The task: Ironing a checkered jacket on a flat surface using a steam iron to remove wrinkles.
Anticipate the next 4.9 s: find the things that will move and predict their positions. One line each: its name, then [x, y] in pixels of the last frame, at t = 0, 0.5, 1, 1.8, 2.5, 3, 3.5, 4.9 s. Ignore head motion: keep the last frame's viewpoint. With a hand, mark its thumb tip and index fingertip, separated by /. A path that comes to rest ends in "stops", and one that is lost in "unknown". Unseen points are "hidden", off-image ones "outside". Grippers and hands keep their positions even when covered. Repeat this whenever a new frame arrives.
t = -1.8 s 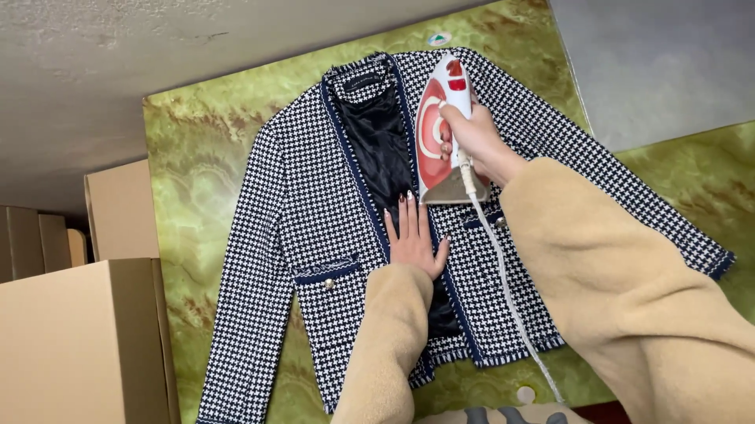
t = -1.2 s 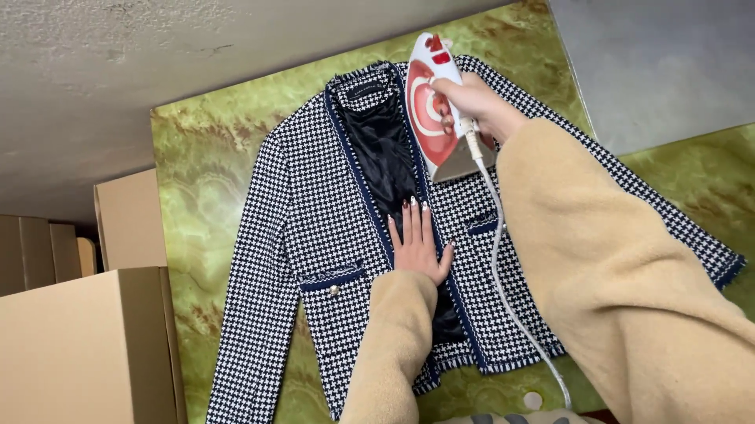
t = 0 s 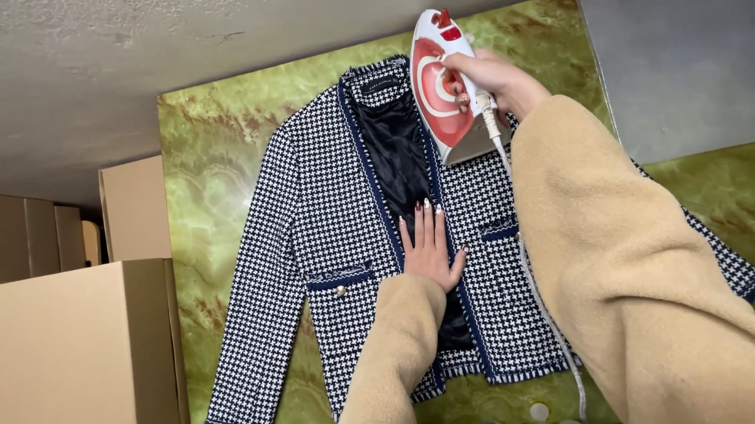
red and white steam iron: [452, 87] [480, 174] [449, 111] [479, 196] [465, 171] [480, 171] [569, 210] [533, 186]
left hand: [465, 249]/[439, 210] [466, 253]/[440, 211] [466, 253]/[440, 211] [466, 251]/[432, 210] [467, 255]/[424, 215] [466, 255]/[417, 218] [457, 246]/[414, 215] [541, 291]/[488, 274]
right hand: [439, 62]/[447, 78] [486, 163]/[483, 169] [444, 84]/[448, 92] [486, 188]/[485, 190] [463, 156]/[463, 160] [482, 159]/[484, 164] [582, 211]/[573, 207] [522, 176]/[538, 176]

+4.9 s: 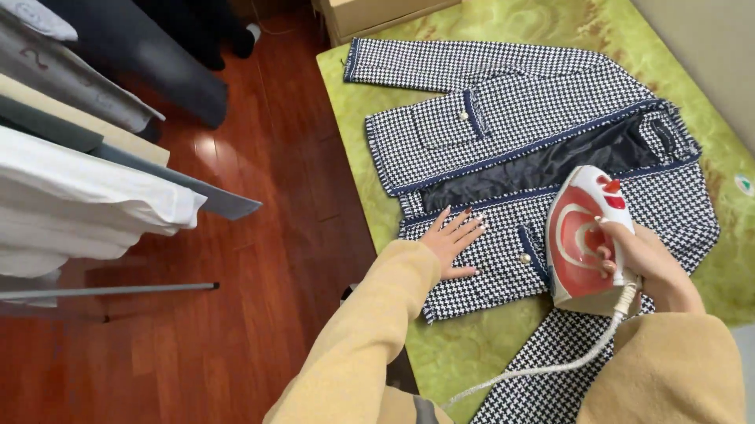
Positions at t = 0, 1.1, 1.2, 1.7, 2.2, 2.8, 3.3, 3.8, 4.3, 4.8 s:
red and white steam iron: [590, 239] [570, 230] [569, 221] [587, 214] [568, 208] [567, 218] [572, 202] [567, 211] [568, 213] [577, 205]
right hand: [600, 225]/[603, 240] [581, 222]/[594, 238] [581, 212]/[586, 223] [601, 201]/[593, 211] [582, 193]/[581, 202] [583, 209]/[592, 222] [588, 181]/[580, 188] [584, 200]/[589, 216] [581, 199]/[580, 213] [598, 188]/[588, 198]

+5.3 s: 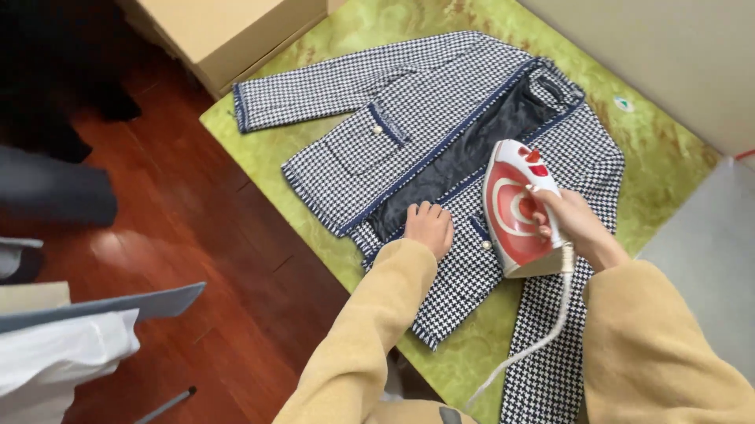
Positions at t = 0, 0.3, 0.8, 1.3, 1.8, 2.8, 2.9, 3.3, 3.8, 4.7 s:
red and white steam iron: [523, 208] [528, 188] [569, 141] [521, 208] [547, 161] [463, 232] [464, 222] [445, 252] [417, 273] [432, 264]
left hand: [452, 223]/[445, 221] [470, 222]/[478, 198] [467, 225]/[471, 191] [469, 228]/[471, 191] [462, 226]/[464, 188] [424, 182]/[440, 168] [411, 196]/[428, 174] [387, 224]/[398, 199] [387, 223]/[399, 199] [384, 222]/[392, 199]
right hand: [532, 192]/[530, 203] [540, 172]/[534, 184] [588, 119]/[577, 131] [531, 197]/[527, 208] [573, 142]/[560, 151] [469, 224]/[464, 230] [459, 213]/[459, 218] [435, 236]/[443, 237] [407, 268]/[412, 263] [425, 245]/[427, 244]

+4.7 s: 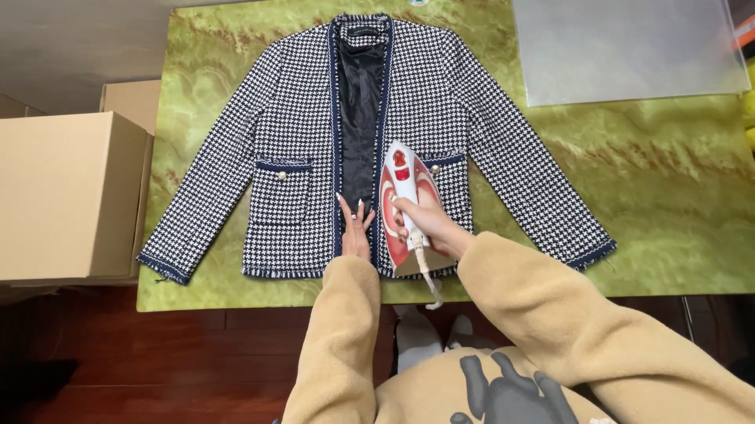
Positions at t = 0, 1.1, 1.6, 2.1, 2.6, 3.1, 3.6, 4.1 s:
red and white steam iron: [409, 208] [404, 236] [401, 188] [428, 261] [429, 223] [455, 254] [486, 246] [447, 214]
left hand: [350, 219]/[337, 199] [346, 220]/[338, 201] [349, 220]/[340, 203] [343, 213]/[341, 200] [375, 265]/[363, 266] [366, 266]/[358, 269] [415, 262]/[390, 254] [419, 252]/[385, 253]
right hand: [392, 201]/[392, 200] [398, 243]/[400, 238] [385, 181]/[387, 180] [420, 276]/[415, 267] [417, 222]/[414, 218] [448, 257]/[440, 254] [487, 240]/[477, 241] [442, 209]/[442, 208]

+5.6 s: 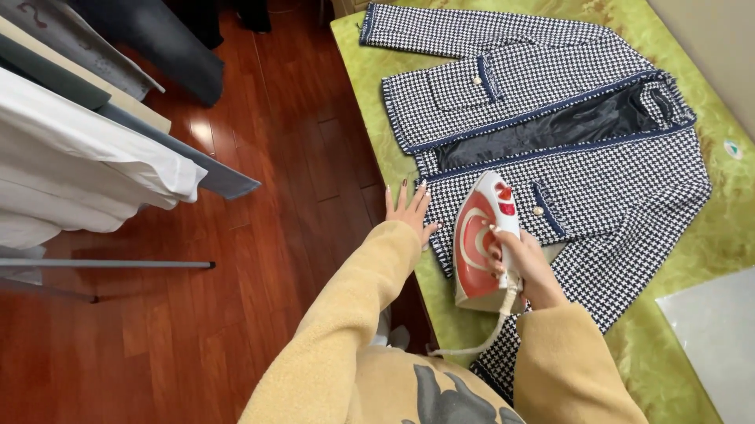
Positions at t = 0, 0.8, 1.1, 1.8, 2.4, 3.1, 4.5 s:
red and white steam iron: [488, 240] [482, 250] [486, 204] [491, 232] [478, 258] [481, 228] [495, 247]
left hand: [438, 225]/[427, 195] [438, 225]/[428, 193] [440, 225]/[428, 194] [441, 224]/[429, 192] [440, 225]/[428, 193] [440, 226]/[428, 193] [428, 200]/[421, 181]
right hand: [493, 231]/[492, 235] [489, 246]/[488, 253] [493, 185]/[494, 192] [499, 225]/[499, 230] [485, 253]/[485, 256] [487, 215]/[487, 220] [506, 240]/[504, 245]

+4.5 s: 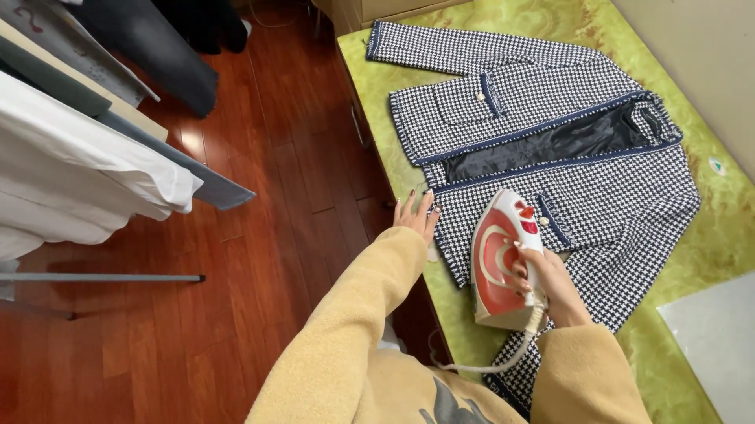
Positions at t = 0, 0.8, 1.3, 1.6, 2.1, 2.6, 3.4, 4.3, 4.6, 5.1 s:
red and white steam iron: [507, 258] [503, 279] [475, 237] [475, 276] [488, 234] [488, 281] [472, 267] [505, 171] [465, 191] [497, 224]
left hand: [437, 212]/[428, 193] [435, 207]/[425, 191] [434, 208]/[425, 192] [433, 208]/[422, 191] [433, 211]/[424, 194] [430, 215]/[425, 195] [429, 216]/[424, 194] [438, 194]/[431, 188] [435, 196]/[432, 185] [448, 188]/[440, 180]
right hand: [519, 251]/[516, 257] [515, 276]/[512, 280] [481, 222]/[481, 228] [483, 273]/[480, 273] [493, 223]/[492, 227] [499, 278]/[493, 275] [475, 266]/[472, 266] [516, 158]/[513, 165] [462, 189]/[461, 194] [490, 242]/[492, 235]

